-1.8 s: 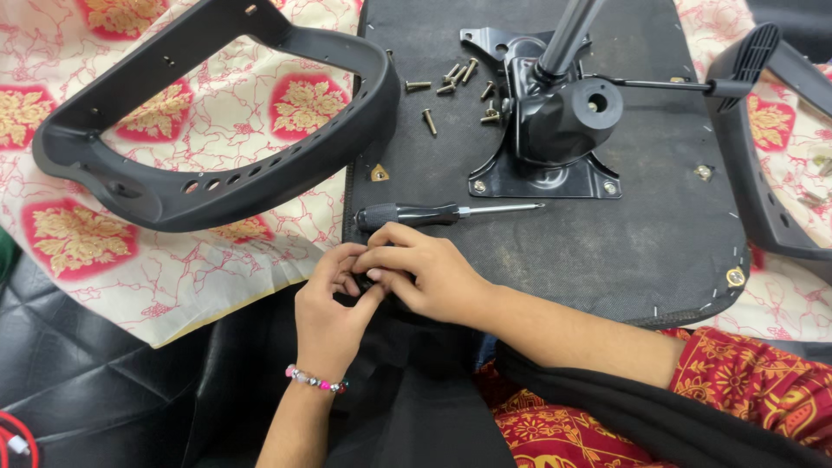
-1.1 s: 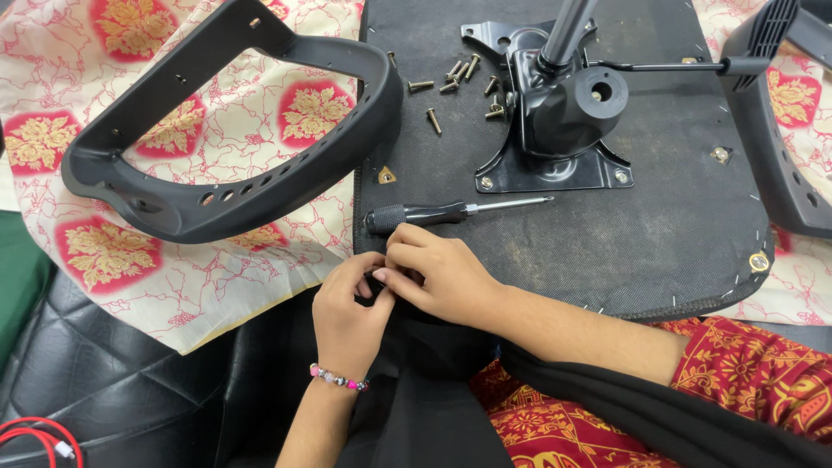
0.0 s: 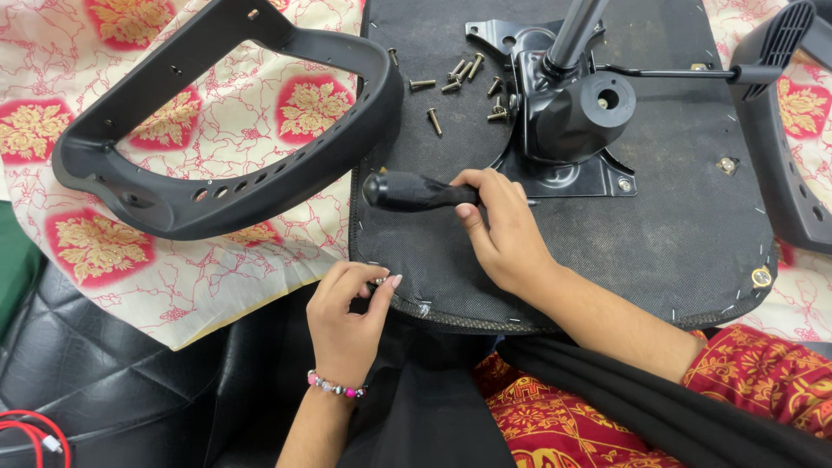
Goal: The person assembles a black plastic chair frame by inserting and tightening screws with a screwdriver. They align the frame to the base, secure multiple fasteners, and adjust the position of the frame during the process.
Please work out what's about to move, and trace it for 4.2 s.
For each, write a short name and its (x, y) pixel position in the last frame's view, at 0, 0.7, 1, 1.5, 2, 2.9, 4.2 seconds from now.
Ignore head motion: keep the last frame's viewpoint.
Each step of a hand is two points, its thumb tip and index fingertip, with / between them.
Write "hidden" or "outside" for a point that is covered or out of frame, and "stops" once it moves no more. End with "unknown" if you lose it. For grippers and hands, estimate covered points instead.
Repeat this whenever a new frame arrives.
black-handled screwdriver: (458, 196) (424, 213) (429, 209) (421, 223) (390, 229) (343, 242) (357, 244)
left hand: (393, 281)/(384, 274) (389, 283)/(384, 270) (385, 286)/(382, 268) (388, 287)/(383, 271) (391, 282)/(380, 276) (385, 280)/(376, 267) (380, 267)/(388, 267)
right hand: (454, 206)/(455, 184) (405, 244)/(405, 209) (413, 247)/(416, 207) (398, 257)/(400, 218) (384, 262)/(367, 213) (334, 273)/(329, 227) (346, 276)/(340, 235)

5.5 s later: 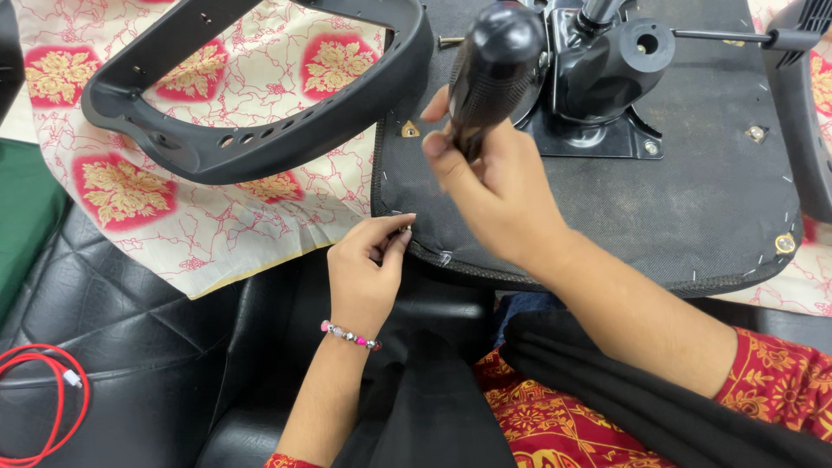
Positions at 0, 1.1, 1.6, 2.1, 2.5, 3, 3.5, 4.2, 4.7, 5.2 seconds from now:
black-handled screwdriver: (471, 130) (485, 165) (493, 155) stops
left hand: (409, 232)/(410, 214) (413, 244)/(397, 211) (410, 244)/(387, 212) (409, 256)/(392, 219) (400, 266)/(391, 223) (393, 266)/(393, 220) (389, 262)/(390, 223) (392, 260)/(391, 222) (432, 251)/(392, 240) (425, 238)/(392, 249)
right hand: (430, 145)/(435, 120) (466, 182)/(478, 149) (414, 241)/(396, 226) (389, 239)/(403, 228) (409, 255)/(395, 247) (404, 238)/(414, 213) (398, 246)/(406, 230) (397, 252)/(408, 231) (465, 200)/(462, 155) (482, 193)/(480, 144)

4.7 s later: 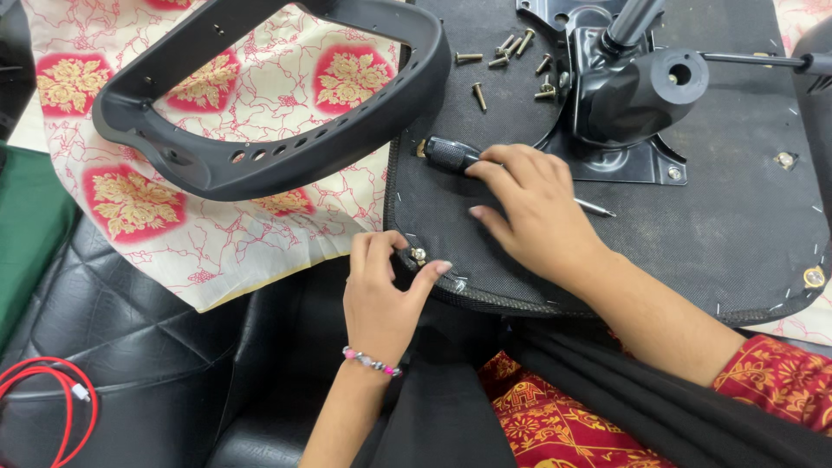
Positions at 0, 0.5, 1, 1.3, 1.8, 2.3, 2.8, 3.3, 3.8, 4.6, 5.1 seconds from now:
left hand: (444, 266)/(403, 253) (437, 252)/(404, 263) (445, 259)/(403, 258) (433, 247)/(402, 254) (436, 255)/(400, 250) (430, 271)/(414, 240) (419, 256)/(408, 244) (419, 249)/(390, 255) (430, 252)/(406, 255) (430, 258)/(413, 257) (434, 268)/(426, 249)
right hand: (478, 215)/(475, 170) (495, 207)/(493, 158) (493, 207)/(491, 159) (494, 209)/(490, 162) (503, 204)/(506, 160) (513, 194)/(521, 163) (510, 192)/(523, 167) (510, 196)/(521, 170) (510, 204)/(508, 159) (506, 208)/(498, 159) (511, 209)/(499, 161)

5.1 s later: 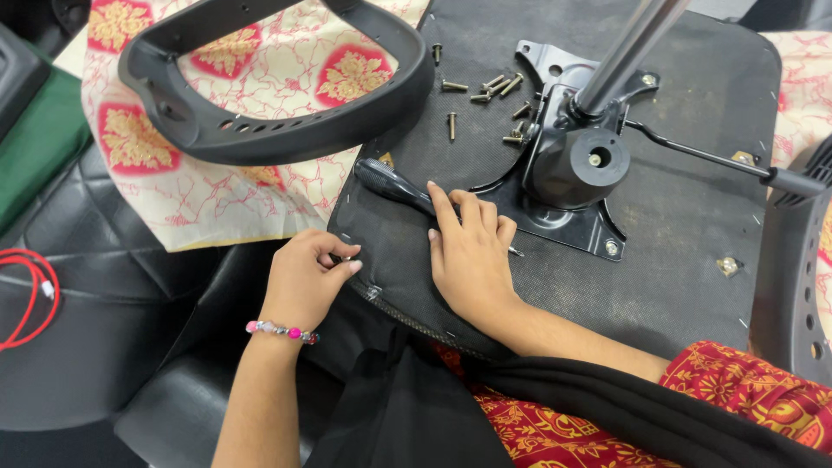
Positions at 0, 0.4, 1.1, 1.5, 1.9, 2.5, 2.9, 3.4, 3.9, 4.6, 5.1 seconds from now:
black-handled screwdriver: (429, 204) (429, 204) (437, 220) (438, 215) (418, 183) (462, 177) (473, 195) (472, 227) (466, 261) (455, 270) (452, 270)
left hand: (355, 268)/(353, 250) (357, 266)/(352, 249) (350, 269)/(349, 256) (360, 279)/(350, 255) (350, 265)/(336, 262) (353, 284)/(332, 267) (345, 279)/(357, 264) (355, 277)/(345, 263) (357, 275)/(328, 272) (350, 267)/(332, 263) (353, 268)/(333, 266)
right hand: (435, 235)/(433, 188) (438, 237)/(434, 189) (445, 238)/(447, 203) (437, 230)/(449, 211) (421, 202)/(408, 202) (441, 182)/(442, 218) (426, 193)/(417, 226) (416, 219)/(399, 231) (410, 247)/(396, 243) (402, 258)/(394, 250) (398, 259)/(392, 249)

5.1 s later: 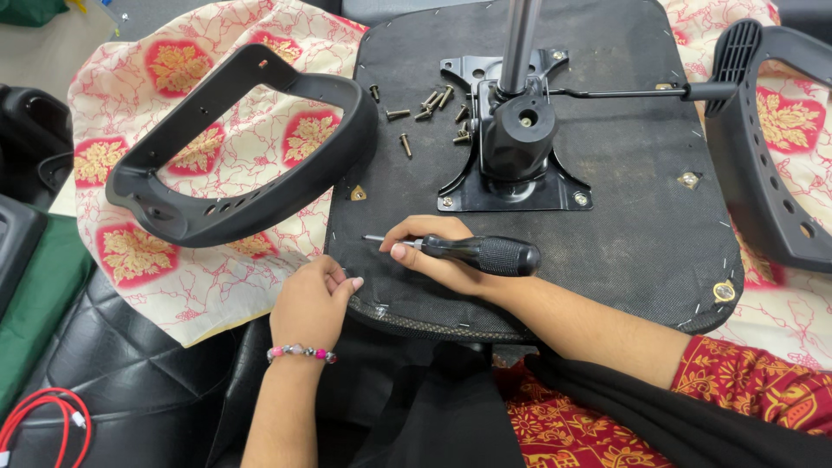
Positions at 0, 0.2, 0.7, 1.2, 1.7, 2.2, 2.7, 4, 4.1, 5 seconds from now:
black-handled screwdriver: (447, 248) (447, 245) (433, 248) (402, 256) (347, 257) (317, 248) (320, 242) (338, 230) (333, 227) (312, 252)
left hand: (359, 283)/(340, 287) (353, 276)/(342, 282) (344, 287)/(341, 270) stops
right hand: (393, 252)/(388, 249) (392, 246)/(385, 247) (381, 250)/(366, 239) (358, 277)/(353, 269) (345, 281)/(346, 272) (319, 279)/(335, 263) (322, 275)/(338, 259) (338, 258)/(317, 248) (335, 262)/(320, 243) (302, 282)/(313, 233)

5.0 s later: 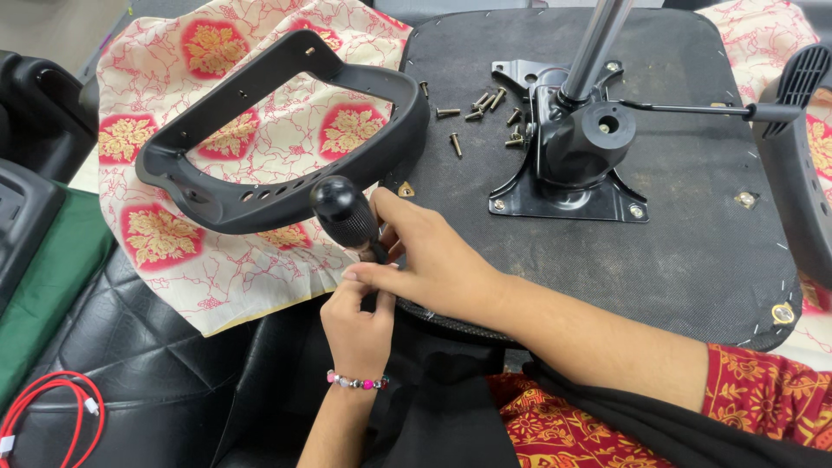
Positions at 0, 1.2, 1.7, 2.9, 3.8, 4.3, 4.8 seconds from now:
black-handled screwdriver: (367, 243) (376, 243) (382, 237) (372, 236) (380, 238) (363, 245) (360, 237)
right hand: (357, 274)/(368, 223) (355, 274)/(355, 223) (363, 271)/(362, 200) (356, 265)/(359, 230) (359, 266)/(358, 205) (360, 274)/(374, 239) (371, 260)/(335, 223)

